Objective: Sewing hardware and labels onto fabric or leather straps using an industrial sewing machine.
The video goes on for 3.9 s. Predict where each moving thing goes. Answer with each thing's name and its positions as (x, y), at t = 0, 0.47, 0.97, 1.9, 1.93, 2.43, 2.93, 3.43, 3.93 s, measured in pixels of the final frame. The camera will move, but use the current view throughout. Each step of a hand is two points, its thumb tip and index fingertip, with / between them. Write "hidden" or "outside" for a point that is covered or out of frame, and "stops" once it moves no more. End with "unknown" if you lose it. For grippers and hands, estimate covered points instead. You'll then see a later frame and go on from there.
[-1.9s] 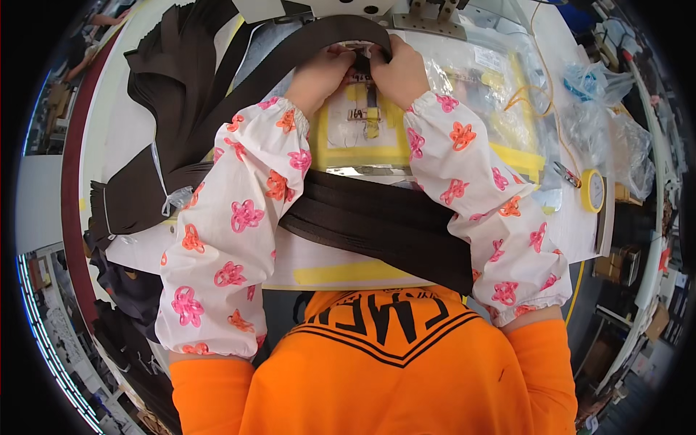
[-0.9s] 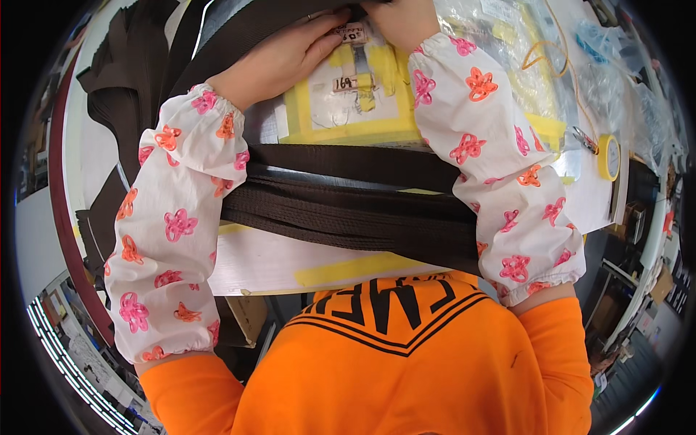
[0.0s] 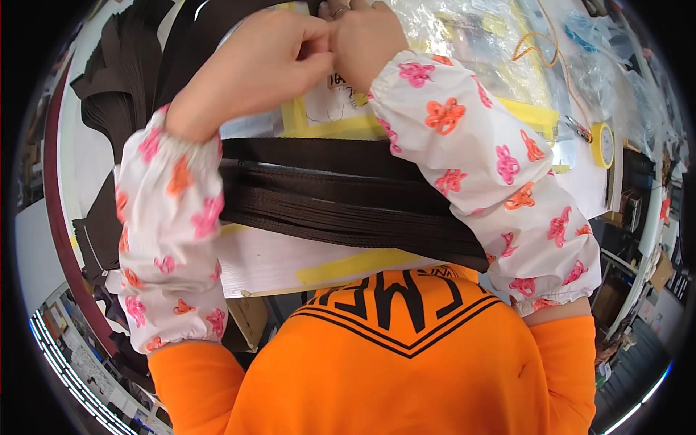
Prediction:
dark brown webbing strap: (198, 30) (179, 19) (182, 21) (176, 34) (175, 34) (173, 37) (178, 40) stops
left hand: (313, 48)/(318, 47) (297, 27)/(317, 6) (313, 30)/(322, 15) (304, 34)/(314, 15) (303, 35)/(313, 15) (303, 36)/(310, 19) (301, 13)/outside (316, 40)/(321, 26) (317, 46)/(316, 34)
right hand: (341, 40)/(336, 20) (356, 28)/(331, 12) (364, 43)/(344, 16) (354, 40)/(340, 20) (354, 40)/(339, 20) (358, 30)/(342, 24) (359, 14)/(341, 4) (368, 34)/(344, 16) (361, 32)/(348, 24)

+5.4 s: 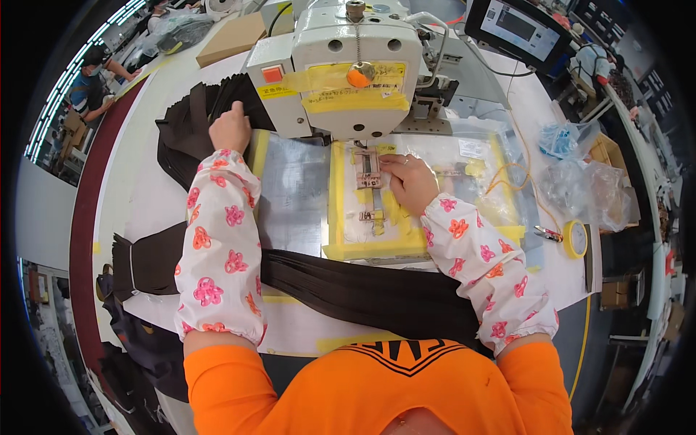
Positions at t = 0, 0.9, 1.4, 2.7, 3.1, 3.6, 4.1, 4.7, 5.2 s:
dark brown webbing strap: hidden (341, 183) (316, 168) (298, 157) (294, 157) (283, 141) (267, 142) (262, 140) (258, 143)
left hand: (246, 116)/(242, 113) (334, 176)/(325, 186) (370, 168)/(372, 176) (374, 187)/(372, 170) (369, 185)/(369, 172) (339, 179)/(353, 164) (347, 180)/(356, 169) (346, 177)/(354, 171) (345, 172)/(355, 164)
right hand: (397, 176)/(386, 170) (399, 207)/(402, 177) (394, 140)/(393, 141) (380, 146)/(385, 136) (379, 178)/(374, 169) (369, 179)/(362, 162) (384, 189)/(371, 170) (378, 188)/(368, 171) (374, 188)/(368, 174)

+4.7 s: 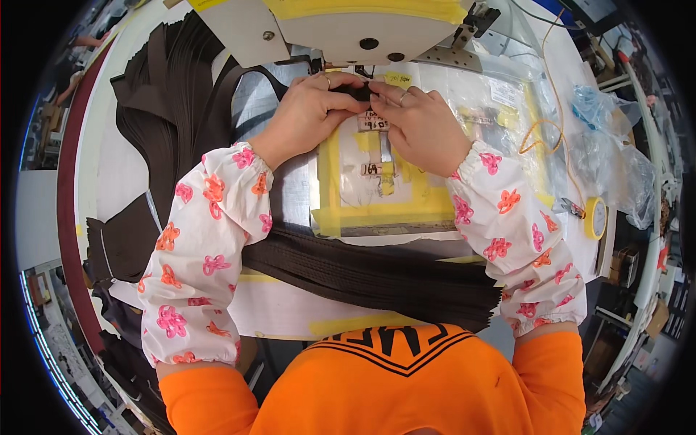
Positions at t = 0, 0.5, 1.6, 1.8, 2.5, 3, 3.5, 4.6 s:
dark brown webbing strap: (233, 72) (229, 78) (219, 80) (223, 76) (220, 78) (221, 79) (222, 82) (194, 41)
left hand: (348, 112)/(360, 105) (347, 106)/(360, 95) (337, 93)/(337, 77) (339, 87)/(341, 70) (343, 124)/(348, 111) (343, 116)/(349, 107) (328, 96)/(343, 88) (242, 78)/(243, 69)
right hand: (392, 127)/(379, 105) (386, 127)/(377, 108) (387, 101)/(371, 89) (391, 101)/(373, 84) (390, 123)/(374, 104) (389, 112)/(375, 100) (393, 100)/(375, 86) (399, 116)/(386, 102)

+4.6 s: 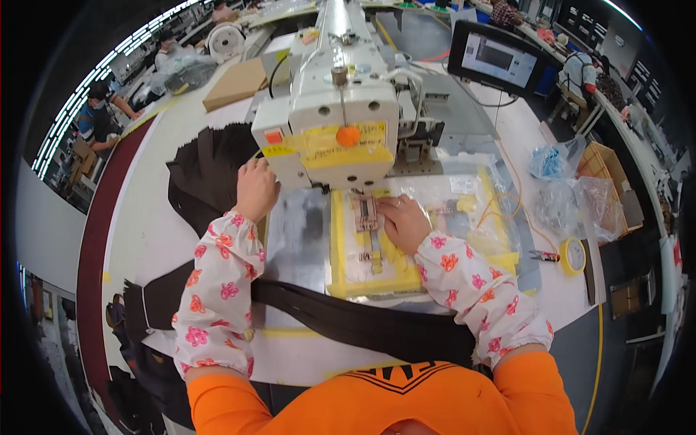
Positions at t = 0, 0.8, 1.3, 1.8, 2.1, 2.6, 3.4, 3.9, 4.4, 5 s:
dark brown webbing strap: hidden (338, 216) (316, 209) (311, 208) (313, 207) (298, 208) (295, 206) (292, 207) (286, 209) (273, 206)
left hand: (279, 189)/(279, 182) (331, 209)/(325, 213) (372, 212)/(376, 227) (370, 200)/(363, 193) (369, 205)/(371, 196) (362, 214)/(363, 206) (366, 231)/(368, 209) (362, 231)/(366, 212) (357, 231)/(359, 216) (334, 224)/(346, 213)
right hand: (390, 220)/(380, 210) (408, 227)/(415, 204) (387, 194)/(385, 191) (378, 191)/(382, 178) (377, 189)/(380, 180) (375, 189)/(378, 177) (376, 196)/(378, 183) (375, 200)/(373, 191) (374, 223)/(369, 217) (372, 223)/(366, 210)

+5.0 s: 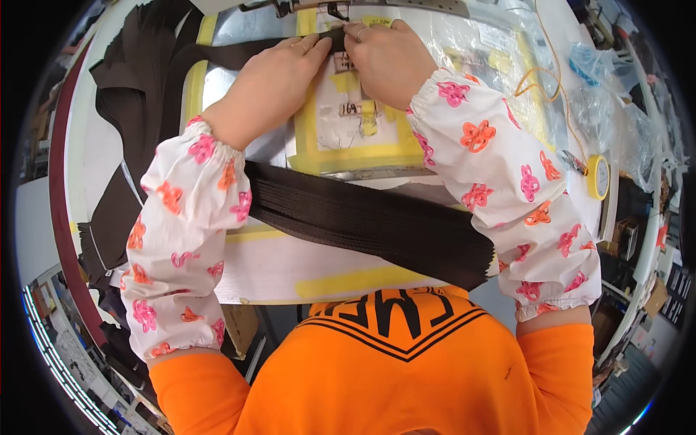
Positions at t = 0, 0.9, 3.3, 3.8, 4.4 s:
dark brown webbing strap: (212, 54) (185, 58) (187, 52) (178, 55) (166, 36)
left hand: (306, 64)/(326, 46) (306, 66)/(317, 46) (304, 52)/(314, 39) (269, 29)/(264, 21) (154, 35)/(148, 35)
right hand: (367, 64)/(358, 47) (359, 74)/(345, 50) (361, 45)/(342, 36) (369, 41)/(347, 26) (383, 47)/(365, 43)

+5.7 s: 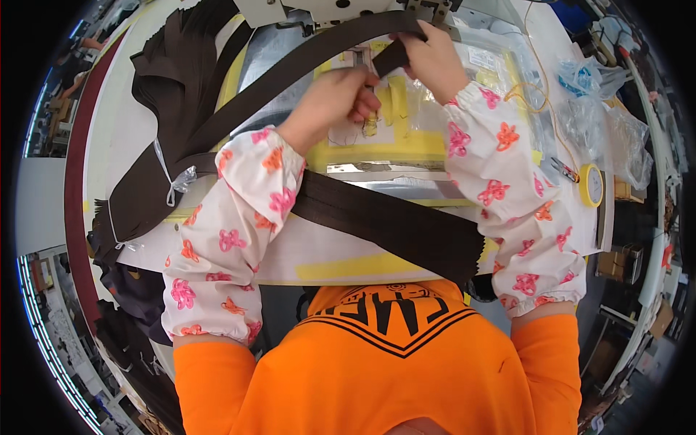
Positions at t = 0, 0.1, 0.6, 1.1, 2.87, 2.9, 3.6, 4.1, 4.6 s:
dark brown webbing strap: (294, 65) (288, 65) (287, 67) (287, 57) (258, 32) (258, 29) (243, 45) (238, 41) (235, 44)
left hand: (371, 72)/(380, 90) (362, 60)/(370, 76) (360, 74)/(360, 64) (350, 67)/(364, 55) (334, 71)/(351, 62) (329, 73)/(347, 62) (335, 76)/(345, 68) (334, 81)/(346, 66) (332, 77)/(339, 64)
right hand: (398, 33)/(395, 38) (386, 40)/(386, 39) (379, 51)/(386, 37) (375, 44)/(378, 38) (356, 83)/(350, 62) (359, 82)/(352, 61) (388, 88)/(364, 73) (379, 87)/(364, 74) (376, 82)/(363, 74)

